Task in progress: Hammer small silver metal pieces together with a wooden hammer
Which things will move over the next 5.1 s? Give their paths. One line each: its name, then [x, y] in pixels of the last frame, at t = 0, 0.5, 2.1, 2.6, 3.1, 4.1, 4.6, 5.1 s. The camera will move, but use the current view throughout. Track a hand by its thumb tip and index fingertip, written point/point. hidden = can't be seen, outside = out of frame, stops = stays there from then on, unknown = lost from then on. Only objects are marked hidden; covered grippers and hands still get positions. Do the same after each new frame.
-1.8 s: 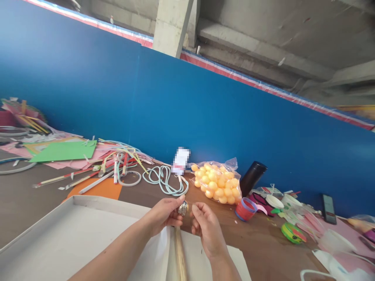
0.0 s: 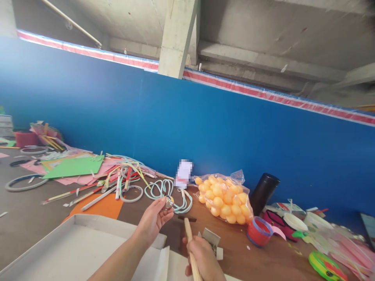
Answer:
small wooden-handled hammer: [190, 238] [188, 222] [185, 223] hidden hidden [186, 222] stops
right hand: [186, 243]/[182, 243] [185, 236]/[185, 223] [183, 243]/[185, 225] unknown

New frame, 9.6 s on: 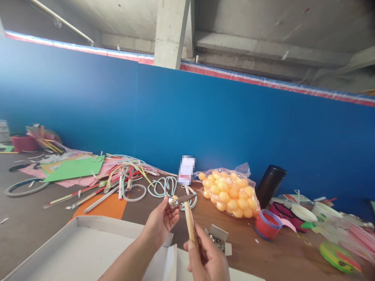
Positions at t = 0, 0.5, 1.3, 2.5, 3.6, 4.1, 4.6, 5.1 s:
small wooden-handled hammer: [190, 224] [189, 224] [190, 225] [185, 240] [181, 247] stops
orange ball studded with silver tacks: [173, 202] [173, 201] [173, 201] [173, 202] [177, 203] [179, 205] [187, 213] [191, 218]
left hand: [170, 197]/[174, 202] [170, 197]/[174, 202] [169, 197]/[172, 201] [170, 197]/[173, 200] [174, 198]/[176, 202] [175, 198]/[178, 202] [184, 203]/[189, 210] [187, 209]/[193, 216]
right hand: [191, 241]/[191, 222] [190, 241]/[190, 222] [191, 240]/[191, 222] [190, 253]/[186, 239] [217, 228]/[213, 235] [217, 230]/[214, 236] [210, 222]/[206, 220] [200, 220]/[198, 223]

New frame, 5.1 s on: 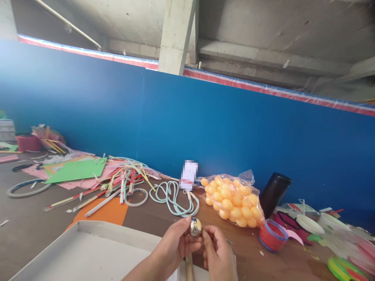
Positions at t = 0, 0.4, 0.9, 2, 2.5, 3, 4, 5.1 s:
left hand: [190, 218]/[197, 225] [192, 218]/[198, 225] [192, 219]/[198, 226] [192, 217]/[196, 224] [192, 220]/[199, 216] [196, 224]/[201, 218] [197, 225]/[201, 221] [196, 225]/[201, 222]

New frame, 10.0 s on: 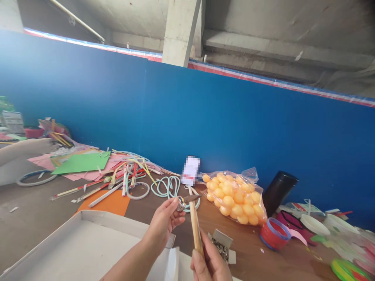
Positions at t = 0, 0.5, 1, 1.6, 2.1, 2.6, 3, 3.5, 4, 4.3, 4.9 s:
left hand: [179, 200]/[180, 200] [178, 199]/[179, 200] [178, 199]/[178, 200] [178, 200]/[178, 201] [178, 200]/[179, 201] [179, 200]/[179, 201] [179, 200]/[179, 201] [179, 201]/[179, 201] [177, 199]/[179, 193] stops

